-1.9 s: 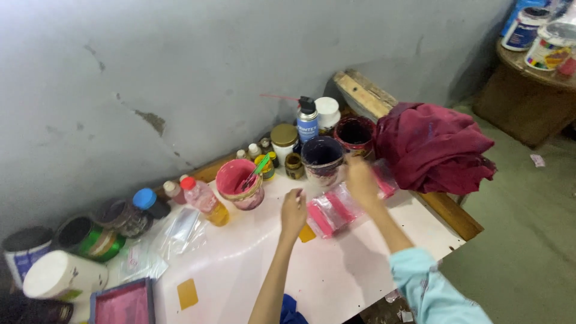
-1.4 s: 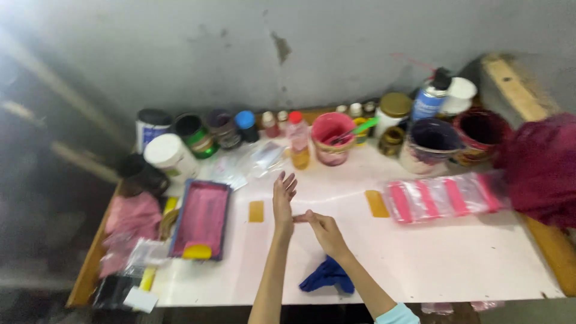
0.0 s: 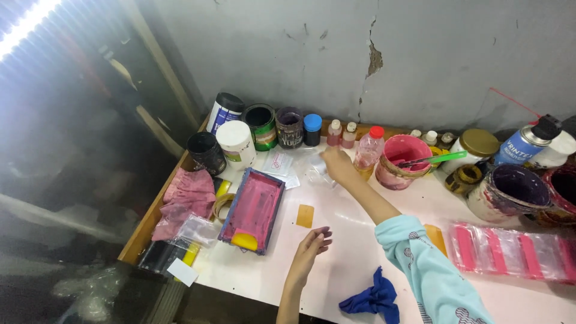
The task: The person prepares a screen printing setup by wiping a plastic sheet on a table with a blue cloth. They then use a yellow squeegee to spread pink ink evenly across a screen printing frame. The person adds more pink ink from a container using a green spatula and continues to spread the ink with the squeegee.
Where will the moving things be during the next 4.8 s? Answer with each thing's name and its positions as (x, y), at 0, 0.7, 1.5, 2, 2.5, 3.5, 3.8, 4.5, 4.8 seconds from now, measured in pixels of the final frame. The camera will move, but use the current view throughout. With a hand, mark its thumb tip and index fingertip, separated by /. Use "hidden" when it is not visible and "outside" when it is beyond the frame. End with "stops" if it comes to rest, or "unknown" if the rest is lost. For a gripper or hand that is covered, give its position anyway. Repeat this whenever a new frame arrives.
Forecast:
clear plastic sheet strip: (319, 167) (324, 163) (323, 162) (332, 177) (368, 230) (358, 240) (373, 236) (369, 233) (367, 228)
left hand: (321, 235)/(329, 229) (316, 247)/(325, 241) (326, 246)/(335, 241) (332, 223)/(295, 197) (321, 232)/(318, 212) (346, 241)/(361, 228) (337, 239)/(313, 218) (320, 225)/(314, 228) (314, 228)/(310, 234)
right hand: (333, 168)/(325, 163) (333, 171)/(328, 168) (333, 139)/(328, 134) (352, 178)/(346, 177) (381, 218)/(381, 208) (382, 242)/(372, 240) (422, 249)/(417, 238) (423, 237)/(426, 239) (420, 235)/(424, 237)

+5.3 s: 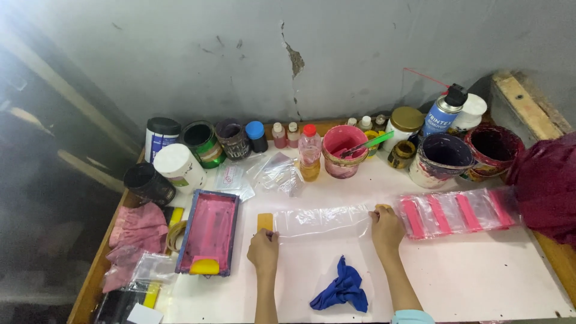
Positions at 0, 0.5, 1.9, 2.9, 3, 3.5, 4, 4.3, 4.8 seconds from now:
blue cloth: (341, 290) (341, 290) (301, 291) (294, 285) (291, 286) (281, 307) stops
screen printing frame: (209, 232) (209, 232) (209, 232) (212, 231) (212, 234) (270, 229) (282, 227) stops
yellow squeegee: (204, 267) (204, 267) (204, 267) (204, 267) (204, 267) (269, 263) (283, 259) stops
left hand: (274, 233)/(272, 239) (316, 232)/(306, 209) (300, 293)/(299, 275) (183, 254)/(185, 257) (181, 258)/(183, 260) (246, 252)/(246, 258) (259, 249)/(261, 254) stops
right hand: (374, 212)/(376, 210) (339, 229)/(350, 206) (309, 283)/(297, 264) (284, 306)/(278, 287) (284, 303)/(275, 285) outside/(268, 308) stops

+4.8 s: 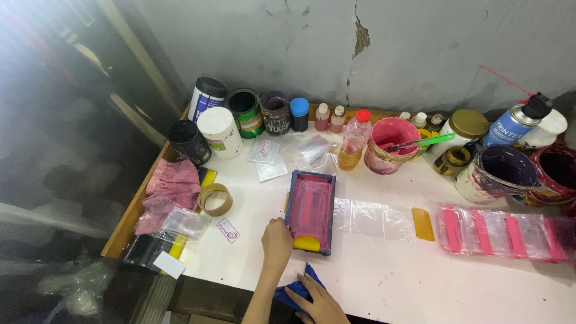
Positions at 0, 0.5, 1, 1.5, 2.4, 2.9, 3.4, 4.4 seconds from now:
blue cloth: (300, 288) (300, 288) (300, 288) (299, 288) (250, 247) (266, 234) (262, 229) (262, 229)
yellow squeegee: (307, 243) (307, 243) (307, 243) (307, 243) (306, 244) (308, 236) (307, 226) (311, 201)
left hand: (285, 227)/(285, 228) (285, 227)/(285, 229) (285, 228)/(284, 229) (285, 226)/(284, 228) (243, 241)/(220, 219) (259, 224)/(260, 213) (289, 250)/(288, 215) (287, 251)/(289, 218)
right hand: (296, 312)/(286, 288) (296, 313)/(286, 287) (296, 313)/(286, 286) (297, 309)/(287, 286) (303, 257)/(308, 237) (312, 240)/(310, 240) (309, 228)/(306, 228) (315, 205)/(307, 202)

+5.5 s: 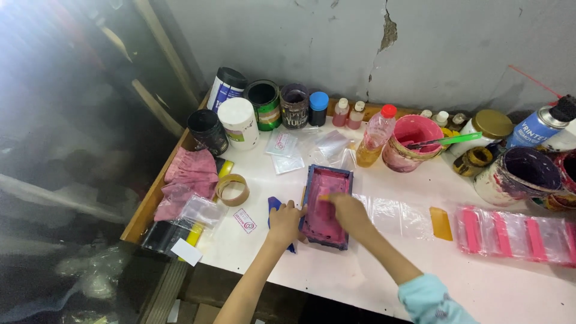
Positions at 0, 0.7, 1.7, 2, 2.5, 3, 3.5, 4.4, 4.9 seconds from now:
yellow squeegee: (328, 197) (331, 180) (328, 182) (325, 203) (328, 198) (327, 209) (329, 181) (319, 224) (323, 213)
right hand: (338, 205)/(328, 199) (337, 183)/(328, 180) (336, 187)/(326, 180) (332, 210)/(323, 202) (337, 203)/(327, 198) (336, 215)/(326, 209) (336, 188)/(328, 180) (324, 230)/(318, 222) (331, 222)/(319, 212)

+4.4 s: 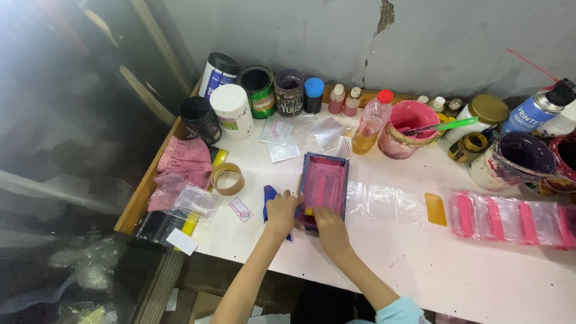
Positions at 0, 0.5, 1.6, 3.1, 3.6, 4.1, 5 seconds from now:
yellow squeegee: (315, 212) (320, 201) (326, 177) (325, 173) (325, 184) (323, 188) (313, 224)
right hand: (321, 219)/(314, 210) (327, 210)/(316, 201) (337, 184)/(325, 175) (332, 176)/(320, 170) (333, 188)/(324, 185) (329, 194)/(320, 185) (315, 236)/(310, 220)

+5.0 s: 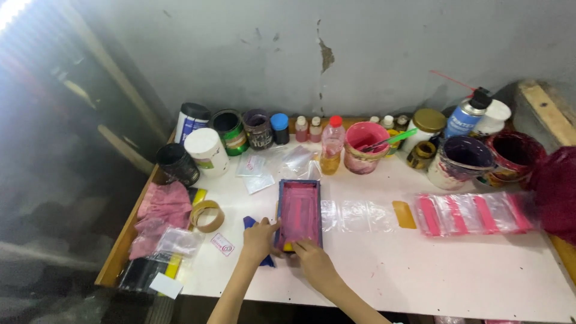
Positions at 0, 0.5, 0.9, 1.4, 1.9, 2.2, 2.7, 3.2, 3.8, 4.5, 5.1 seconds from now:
pink ink container: (365, 147) (365, 147) (365, 153) (370, 151) (370, 149) (381, 144) (388, 171) (347, 187) (261, 192) (245, 182) (250, 182)
green-handled spatula: (391, 140) (391, 140) (388, 144) (390, 152) (396, 147) (397, 150) (421, 172) (393, 205) (335, 194) (332, 205) (321, 218)
left hand: (285, 259)/(280, 221) (323, 210)/(323, 205) (355, 167)/(359, 172) (359, 161)/(358, 166) (394, 174)/(348, 152) (398, 159)/(373, 133) (393, 187)/(362, 157) (344, 198)/(322, 175) (271, 201)/(239, 184) (262, 194)/(222, 178) (266, 192)/(228, 177)
right hand: (297, 258)/(290, 243) (392, 173)/(403, 165) (393, 137)/(393, 145) (395, 154)/(392, 150) (404, 147)/(400, 146) (403, 151)/(398, 149) (423, 185)/(420, 178) (406, 210)/(396, 207) (367, 197)/(360, 194) (351, 210)/(345, 207) (333, 232)/(324, 226)

